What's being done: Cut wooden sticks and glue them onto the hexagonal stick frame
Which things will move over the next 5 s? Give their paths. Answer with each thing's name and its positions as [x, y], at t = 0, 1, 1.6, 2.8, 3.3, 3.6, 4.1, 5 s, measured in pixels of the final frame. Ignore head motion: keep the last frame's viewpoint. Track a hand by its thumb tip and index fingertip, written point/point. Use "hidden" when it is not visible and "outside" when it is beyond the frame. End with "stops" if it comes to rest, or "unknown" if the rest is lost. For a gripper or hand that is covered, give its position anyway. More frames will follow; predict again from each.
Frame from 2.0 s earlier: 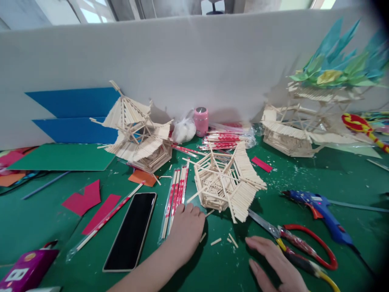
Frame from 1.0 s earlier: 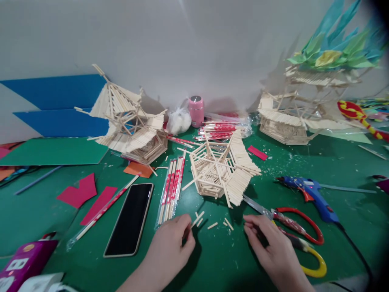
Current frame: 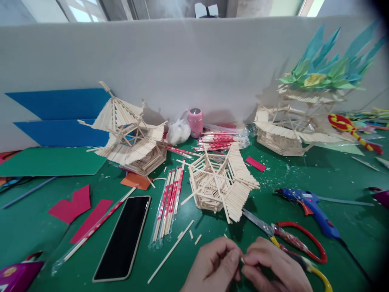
short wooden stick piece: [243, 260] [235, 227] [232, 224] stops
left hand: [243, 251]/[244, 268] [228, 222]/[226, 234] [230, 219]/[230, 231] [231, 218]/[230, 230] [233, 217]/[229, 229] stops
right hand: [245, 265]/[247, 269] [241, 231]/[238, 233] [238, 228]/[235, 229] [240, 227]/[238, 225] [241, 230]/[242, 235] [236, 228]/[234, 233] [235, 227]/[236, 231] [234, 225]/[238, 232]

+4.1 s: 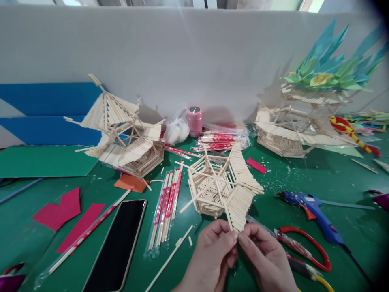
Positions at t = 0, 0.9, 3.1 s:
red and yellow handled scissors: [287, 243] [287, 243] [306, 257]
right hand: [239, 237]/[240, 242] [239, 236]/[242, 242] [309, 272]/[302, 247]

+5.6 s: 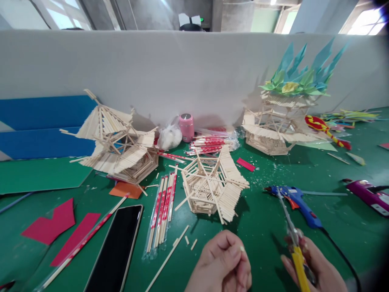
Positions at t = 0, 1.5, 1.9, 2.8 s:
red and yellow handled scissors: [295, 243] [281, 230] stops
short wooden stick piece: [242, 249] [240, 280] [226, 256] [236, 258]
left hand: [238, 245]/[241, 258] [243, 268]/[235, 277] [226, 243]/[226, 261] [233, 253]/[232, 265]

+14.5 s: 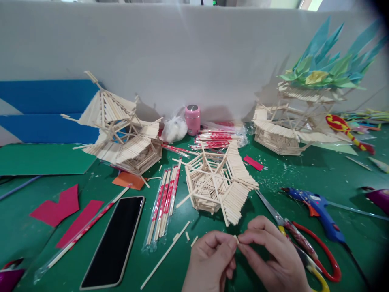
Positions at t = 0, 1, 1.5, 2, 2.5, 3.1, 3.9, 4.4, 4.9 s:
short wooden stick piece: [236, 239] [236, 236] [233, 228] [229, 226] stops
left hand: [236, 238]/[235, 250] [233, 239]/[232, 252] [224, 226]/[225, 234] [224, 223]/[225, 231] [226, 220]/[227, 230] [228, 216]/[228, 225] [227, 215]/[230, 225] [230, 219]/[233, 225] [226, 214]/[228, 225]
right hand: [243, 242]/[241, 245] [244, 241]/[240, 242] [241, 232]/[236, 234] [238, 228]/[231, 232] [240, 227]/[235, 222] [238, 225]/[240, 212] stops

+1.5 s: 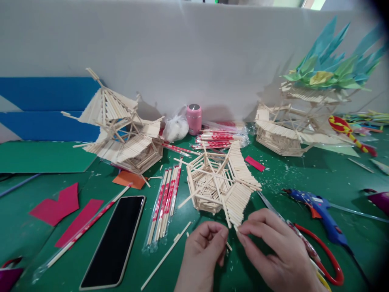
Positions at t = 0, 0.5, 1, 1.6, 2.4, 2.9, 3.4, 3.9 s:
left hand: [226, 227]/[227, 235] [227, 224]/[228, 232] [228, 222]/[229, 231] [231, 217]/[231, 226] [230, 216]/[233, 226] [232, 220]/[236, 226] [229, 215]/[231, 226] [233, 221]/[232, 226]
right hand: [245, 234]/[239, 236] [241, 230]/[234, 234] [243, 228]/[238, 223] [241, 227]/[243, 214] stops

